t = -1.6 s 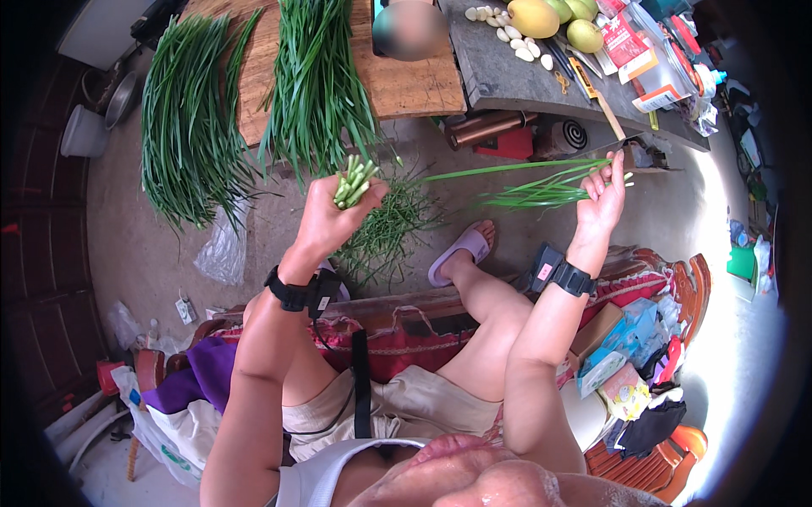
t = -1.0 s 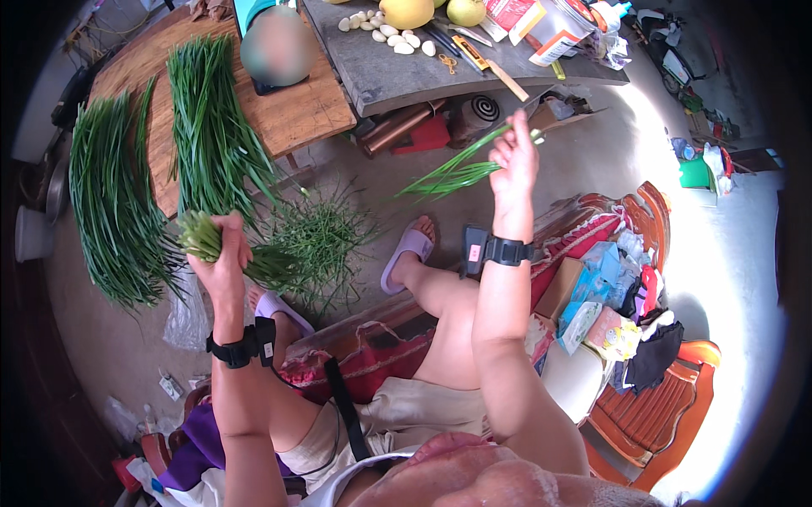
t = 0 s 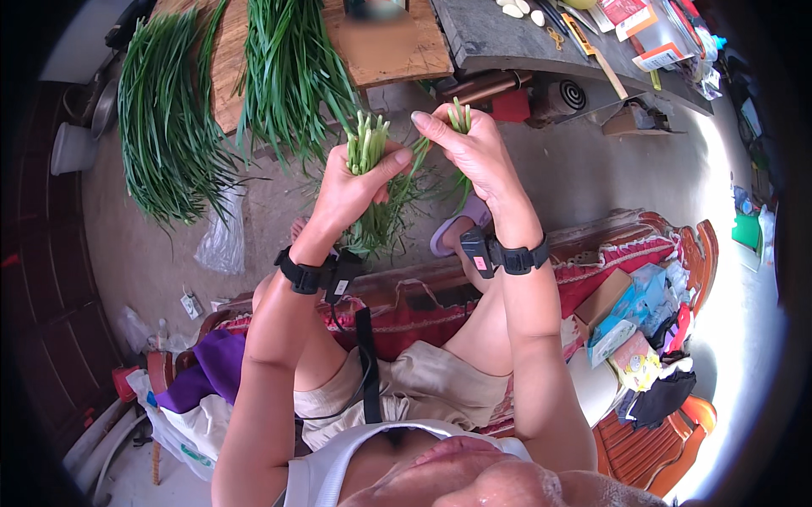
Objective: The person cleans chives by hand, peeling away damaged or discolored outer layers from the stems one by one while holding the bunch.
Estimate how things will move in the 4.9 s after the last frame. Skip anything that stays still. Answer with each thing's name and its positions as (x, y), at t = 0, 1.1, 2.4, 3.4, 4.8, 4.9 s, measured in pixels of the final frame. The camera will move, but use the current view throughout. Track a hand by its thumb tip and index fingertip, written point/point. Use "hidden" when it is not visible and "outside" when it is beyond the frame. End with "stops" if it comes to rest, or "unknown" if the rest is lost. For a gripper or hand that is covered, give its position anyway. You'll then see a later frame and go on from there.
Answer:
thick bunch of chives: (368, 171) (379, 166) (344, 175) (372, 163) (372, 167) (366, 167)
thin bunch of chives: (461, 150) (458, 148) (551, 149) (455, 151) (482, 150) (505, 152)
left hand: (407, 154)/(404, 159) (409, 164)/(403, 152) (372, 173)/(367, 170) (413, 159)/(405, 152) (403, 161)/(400, 166) (395, 163)/(394, 168)
right hand: (417, 118)/(427, 137) (410, 129)/(423, 142) (576, 89)/(566, 98) (438, 94)/(442, 117) (475, 91)/(474, 110) (520, 83)/(512, 99)

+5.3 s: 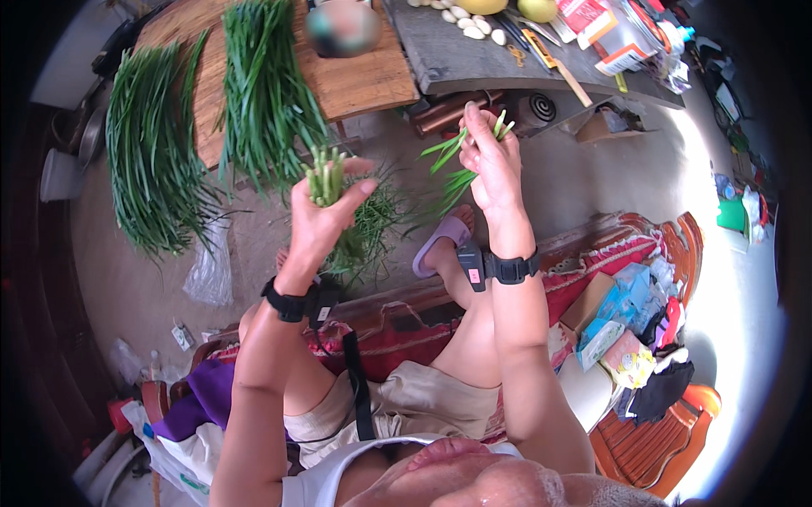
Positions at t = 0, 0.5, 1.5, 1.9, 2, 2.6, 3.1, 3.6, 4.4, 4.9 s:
thick bunch of chives: (329, 196) (341, 198) (356, 214) (347, 213) (347, 212) (349, 196) (344, 193) (354, 192) (356, 196) (362, 200)
thin bunch of chives: (472, 165) (436, 176) (426, 171) (437, 167) (444, 169) (425, 178) (427, 177) (431, 177) (421, 182) (508, 168)
left hand: (373, 183)/(367, 170) (377, 179)/(378, 179) (381, 186)/(388, 174) (364, 170)/(375, 176) (357, 166)/(368, 172) (390, 183)/(392, 187) (379, 182)/(382, 181) (378, 188)/(376, 184) (377, 194)/(376, 188) (382, 202)/(370, 200)
right hand: (471, 110)/(469, 126) (416, 125)/(404, 125) (388, 150)/(388, 152) (416, 124)/(407, 138) (435, 115)/(419, 129) (385, 149)/(382, 159) (387, 156)/(390, 159) (393, 153)/(400, 167) (383, 161)/(382, 171) (533, 107)/(517, 115)

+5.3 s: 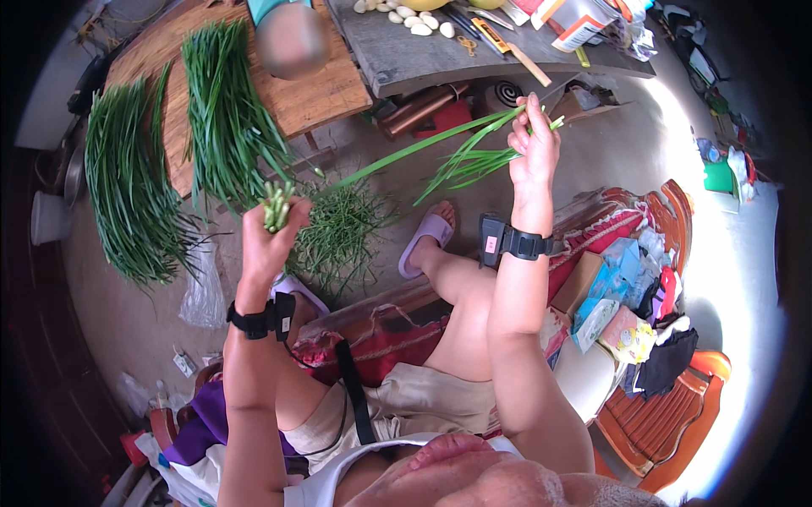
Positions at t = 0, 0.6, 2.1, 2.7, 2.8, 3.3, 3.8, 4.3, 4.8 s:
thick bunch of chives: (277, 215) (306, 203) (365, 310) (314, 220) (303, 210) (322, 213) (308, 218) (268, 231) (304, 209)
thin bunch of chives: (495, 156) (410, 175) (518, 329) (379, 212) (366, 198) (405, 172) (459, 150) (527, 153) (402, 183)
left hand: (302, 208)/(304, 209) (340, 193)/(339, 177) (420, 304)/(418, 299) (343, 208)/(348, 208) (334, 196)/(338, 197) (347, 198)/(344, 194) (323, 216)/(323, 208) (249, 195)/(252, 199) (343, 194)/(346, 177)
right hand: (534, 97)/(519, 102) (401, 118)/(392, 136) (441, 294)/(441, 276) (330, 186)/(346, 195) (317, 170)/(332, 181) (409, 106)/(388, 124) (506, 85)/(485, 93) (589, 113)/(565, 109) (398, 121)/(379, 146)

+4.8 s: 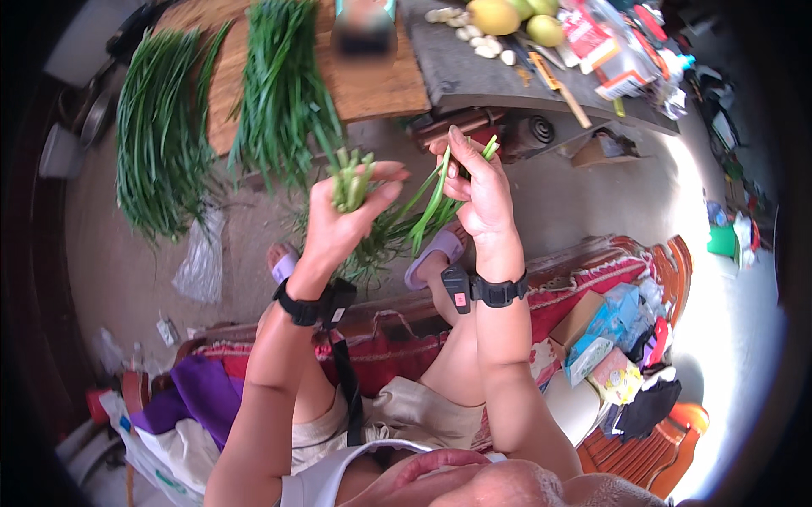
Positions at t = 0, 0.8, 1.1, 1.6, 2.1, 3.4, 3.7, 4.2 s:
thin bunch of chives: (453, 188) (419, 215) (421, 217) (421, 219) (420, 213) (418, 210) (416, 210) (423, 205)
left hand: (394, 187)/(397, 171) (387, 183)/(392, 191) (390, 184)/(393, 195) (383, 190)/(388, 202) (394, 187)/(397, 182) (381, 165)/(376, 184) (379, 180)/(373, 178) (395, 186)/(397, 178)
right hand: (461, 128)/(437, 148) (415, 150)/(400, 173) (416, 155)/(397, 178) (411, 162)/(383, 185) (402, 167)/(380, 184) (425, 152)/(395, 166) (421, 155)/(393, 170) (427, 151)/(400, 163)

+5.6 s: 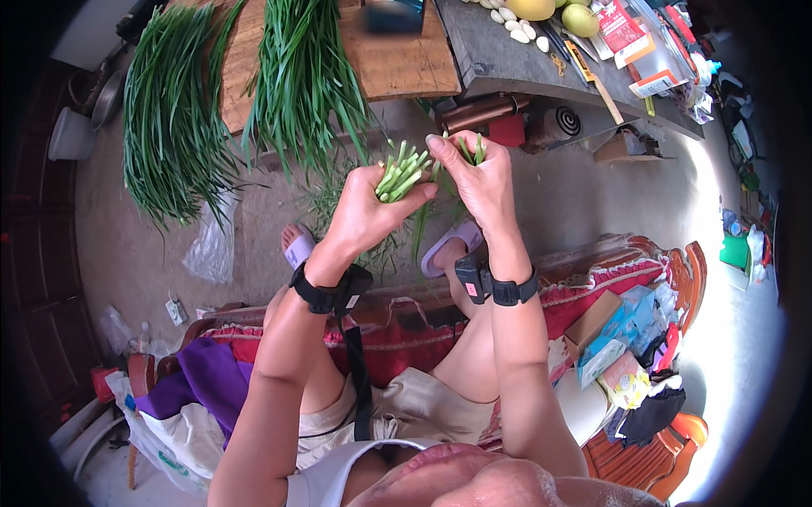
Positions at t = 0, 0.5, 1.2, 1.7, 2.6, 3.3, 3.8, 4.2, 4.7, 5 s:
thick bunch of chives: (396, 184) (392, 190) (387, 178) (340, 175) (355, 183) (383, 178) (383, 176) (387, 180) stops
thin bunch of chives: (466, 171) (465, 190) (458, 188) (539, 175) (503, 167) (477, 174) (471, 176) stops
left hand: (429, 186)/(425, 182) (425, 196)/(428, 192) (422, 184)/(417, 186) (370, 177)/(367, 178) (397, 177)/(401, 166) (422, 179)/(424, 173) (420, 179)/(418, 173) (425, 188)/(419, 180) stops
right hand: (432, 139)/(444, 159) (440, 140)/(439, 169) (443, 135)/(443, 164) (586, 118)/(569, 131) (547, 109)/(525, 123) (472, 126)/(449, 136) (469, 128)/(438, 135) (458, 132)/(434, 145) (447, 140)/(431, 156) (445, 139)/(434, 153)

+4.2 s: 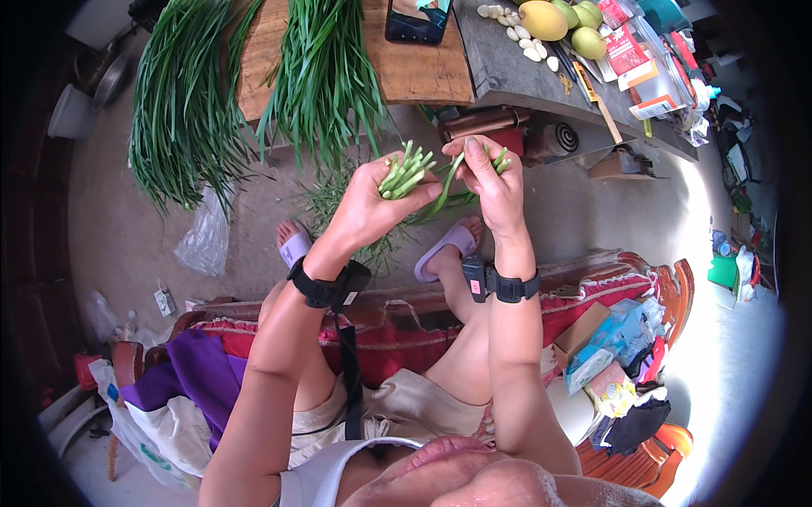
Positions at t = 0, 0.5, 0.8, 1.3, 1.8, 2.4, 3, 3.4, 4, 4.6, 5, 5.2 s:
thick bunch of chives: (400, 180) (397, 179) (402, 181) (385, 182) (392, 173) (404, 182) (408, 189) (382, 186) (387, 181) (400, 195) (405, 221) (410, 216)
thin bunch of chives: (478, 185) (476, 186) (479, 186) (477, 186) (482, 186) (473, 188) (480, 182) (538, 178) (483, 181) (488, 174) (516, 176) (469, 183)
left hand: (436, 190)/(430, 183) (435, 187)/(431, 190) (434, 192)/(429, 187) (426, 173)/(423, 176) (426, 176)/(422, 171) (432, 191)/(426, 183) (429, 190)/(426, 185) (400, 192)/(393, 183) (431, 181)/(433, 156) (440, 183)/(439, 179) (433, 184)/(436, 175) (435, 190)/(435, 183)
right hand: (473, 140)/(447, 150) (462, 146)/(444, 160) (460, 145)/(446, 158) (475, 134)/(449, 146) (472, 134)/(450, 146) (450, 149)/(443, 153) (481, 131)/(470, 157) (604, 143)/(577, 147) (496, 131)/(470, 155) (525, 127)/(492, 150) (542, 123)/(522, 151) (439, 146)/(430, 148)

